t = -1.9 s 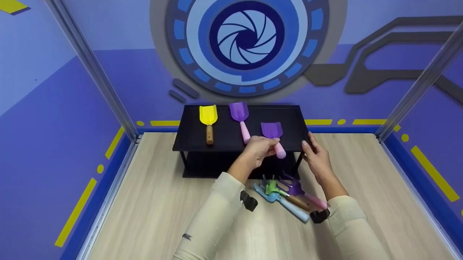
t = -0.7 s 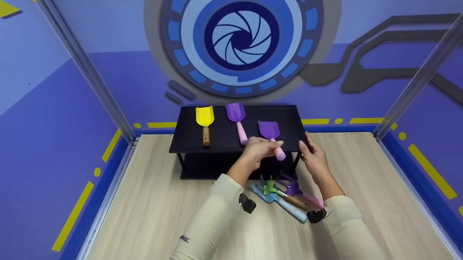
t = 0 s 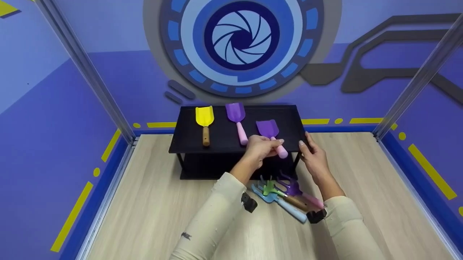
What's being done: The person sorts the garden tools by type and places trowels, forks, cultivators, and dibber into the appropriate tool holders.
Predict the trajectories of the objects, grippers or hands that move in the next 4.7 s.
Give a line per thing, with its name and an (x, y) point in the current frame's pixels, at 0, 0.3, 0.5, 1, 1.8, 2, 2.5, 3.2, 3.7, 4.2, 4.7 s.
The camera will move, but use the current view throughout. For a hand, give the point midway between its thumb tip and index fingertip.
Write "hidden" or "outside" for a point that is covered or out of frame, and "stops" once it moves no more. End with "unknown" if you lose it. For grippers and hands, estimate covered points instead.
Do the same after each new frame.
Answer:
purple trowel with pink handle: (273, 139) (273, 136) (273, 134) (271, 132) (273, 130) (273, 129) (272, 129) stops
left hand: (281, 145) (282, 143) (282, 142) (280, 140) (280, 138) (278, 139) (276, 138) (277, 135) stops

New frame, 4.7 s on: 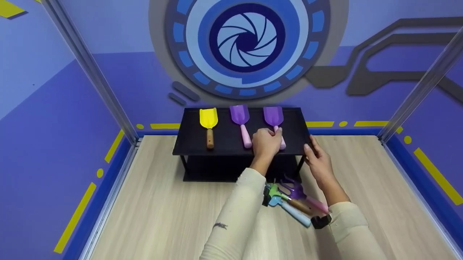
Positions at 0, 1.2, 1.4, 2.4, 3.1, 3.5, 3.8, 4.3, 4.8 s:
left hand: (280, 135) (280, 138) (277, 140) (252, 168) (214, 182) (197, 183) (189, 174) (177, 150) (181, 146)
right hand: (311, 142) (310, 142) (311, 142) (310, 159) (315, 181) (319, 183) (319, 183) (319, 186) (316, 188)

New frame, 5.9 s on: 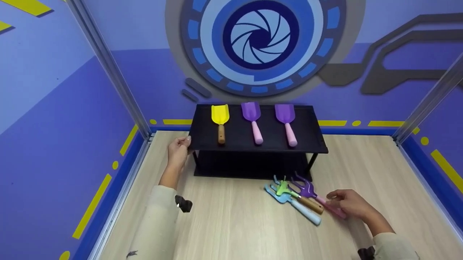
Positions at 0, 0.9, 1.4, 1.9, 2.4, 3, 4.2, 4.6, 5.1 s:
purple cultivator fork with pink handle: (315, 196) (318, 197) (318, 197) (315, 194) (312, 189) (304, 188) (272, 191) (260, 190) (251, 190)
right hand: (330, 202) (328, 207) (326, 207) (325, 204) (321, 200) (312, 198) (280, 200) (268, 200) (257, 199)

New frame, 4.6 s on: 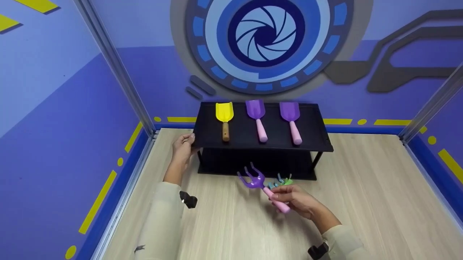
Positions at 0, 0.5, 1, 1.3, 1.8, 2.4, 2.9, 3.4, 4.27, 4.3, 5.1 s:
purple cultivator fork with pink handle: (264, 188) (255, 188) (243, 188) (239, 185) (237, 183) (232, 182) (229, 182) stops
right hand: (272, 198) (261, 197) (249, 195) (244, 192) (242, 189) (237, 188) (234, 190) (230, 197) stops

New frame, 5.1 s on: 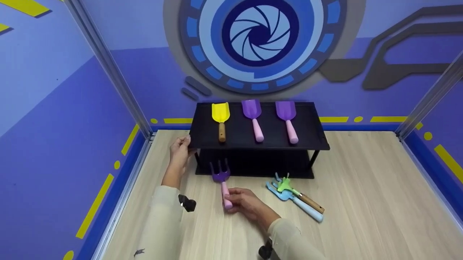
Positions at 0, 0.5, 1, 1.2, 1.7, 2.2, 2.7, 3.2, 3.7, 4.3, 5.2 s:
purple cultivator fork with pink handle: (224, 183) (223, 182) (223, 182) (223, 182) (223, 181) (222, 179) (222, 177) (221, 175) (221, 173) stops

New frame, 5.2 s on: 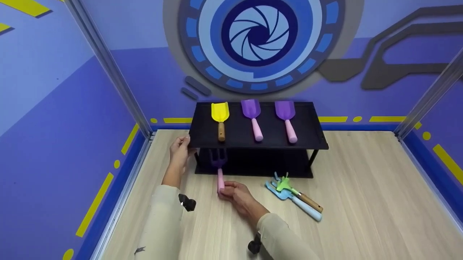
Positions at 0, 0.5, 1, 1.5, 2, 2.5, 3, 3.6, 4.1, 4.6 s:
purple cultivator fork with pink handle: (220, 170) (220, 166) (220, 164) (219, 164) (219, 163) (219, 160) (219, 158) (219, 155) (218, 152) (219, 150)
right hand: (224, 190) (225, 186) (224, 185) (224, 185) (223, 184) (222, 183) (221, 181) (221, 177) stops

